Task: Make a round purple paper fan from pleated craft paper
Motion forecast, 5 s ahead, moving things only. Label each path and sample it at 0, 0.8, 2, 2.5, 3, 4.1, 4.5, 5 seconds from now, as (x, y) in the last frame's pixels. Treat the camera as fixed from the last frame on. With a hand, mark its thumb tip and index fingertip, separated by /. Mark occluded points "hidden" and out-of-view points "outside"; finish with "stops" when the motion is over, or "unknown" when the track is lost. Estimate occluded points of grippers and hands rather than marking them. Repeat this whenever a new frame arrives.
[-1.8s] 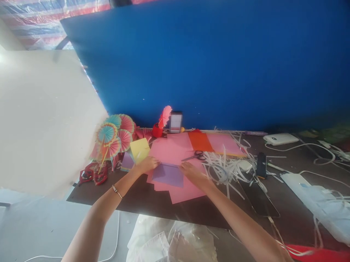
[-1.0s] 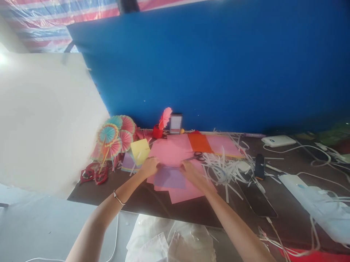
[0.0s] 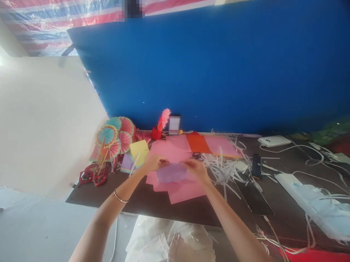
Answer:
purple craft paper sheet: (172, 172) (172, 170) (167, 162) stops
left hand: (170, 163)/(171, 165) (165, 162)/(166, 163) (158, 169)/(159, 170) (159, 171)/(159, 173) (156, 171)/(160, 172) (153, 168)/(155, 168) (154, 167)/(159, 166) (159, 180)/(162, 168)
right hand: (182, 163)/(182, 163) (181, 163)/(179, 163) (176, 171)/(172, 172) (178, 174)/(172, 174) unknown

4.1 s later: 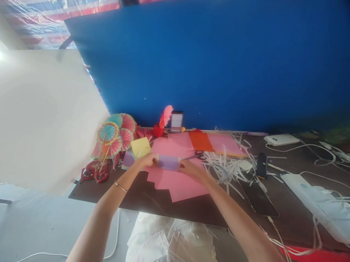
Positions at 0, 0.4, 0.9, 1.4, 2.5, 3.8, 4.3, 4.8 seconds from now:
purple craft paper sheet: (168, 162) (168, 162) (168, 162) (169, 162) (171, 160) (169, 168) stops
left hand: (155, 166)/(156, 166) (155, 165)/(160, 164) (161, 178)/(163, 166) (162, 180)/(165, 168) (160, 163)/(161, 163) (160, 159)/(160, 159) (156, 162)/(160, 161) (154, 162)/(158, 164)
right hand: (179, 169)/(183, 170) (178, 169)/(181, 170) (179, 169)/(181, 170) (164, 177)/(165, 168) (185, 164)/(182, 165) (180, 160)/(180, 162) (181, 162)/(180, 164) (182, 162)/(180, 165)

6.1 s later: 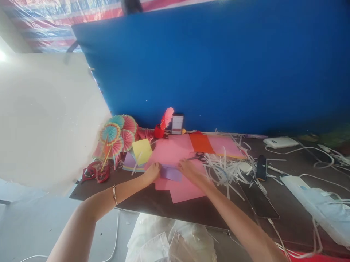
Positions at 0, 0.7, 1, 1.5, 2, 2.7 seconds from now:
purple craft paper sheet: (171, 173) (173, 171) (173, 172) (177, 169) (179, 169) (176, 171)
left hand: (157, 171)/(156, 174) (166, 169)/(167, 167) (166, 168)/(167, 167) (173, 167)/(174, 167) stops
right hand: (179, 167)/(180, 168) (184, 166)/(183, 168) (184, 166)/(183, 167) (184, 165)/(184, 165) (187, 163)/(186, 163) (181, 166)/(180, 169)

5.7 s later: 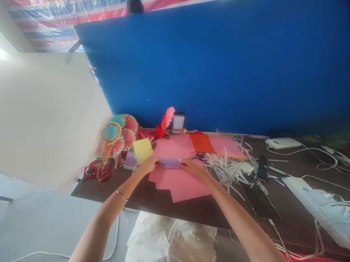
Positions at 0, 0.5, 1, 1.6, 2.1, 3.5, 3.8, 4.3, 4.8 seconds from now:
right hand: (181, 165)/(183, 169) (179, 164)/(183, 167) (179, 165)/(182, 166) (168, 171)/(164, 165) (178, 173)/(178, 165) (184, 156)/(182, 158) (182, 163)/(182, 166) (184, 163)/(183, 167) (183, 167)/(181, 170)

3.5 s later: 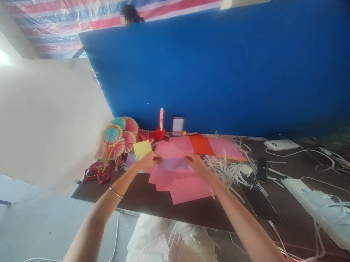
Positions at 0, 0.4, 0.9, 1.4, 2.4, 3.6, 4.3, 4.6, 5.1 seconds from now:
left hand: (161, 160)/(163, 161) (160, 163)/(162, 164) (157, 164)/(161, 165) (157, 167)/(156, 170) (160, 165)/(162, 164) (158, 171)/(163, 172) (157, 169)/(158, 168) (159, 168)/(158, 167) (159, 169)/(158, 164)
right hand: (184, 158)/(181, 159) (182, 164)/(182, 167) (184, 165)/(182, 168) (183, 169)/(180, 171) (182, 167)/(180, 168) (186, 173)/(181, 175) (182, 169)/(182, 171) (181, 168)/(182, 169) (182, 168)/(181, 167)

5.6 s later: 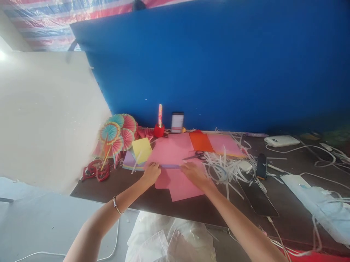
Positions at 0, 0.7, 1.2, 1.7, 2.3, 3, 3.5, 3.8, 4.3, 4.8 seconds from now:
left hand: (155, 170)/(158, 172) (157, 162)/(162, 163) (160, 166)/(161, 167) (163, 166)/(165, 166) (159, 167)/(163, 168) (155, 170)/(157, 174) (162, 166)/(162, 168) (166, 166)/(162, 171) (169, 167)/(169, 167) (167, 167)/(168, 169)

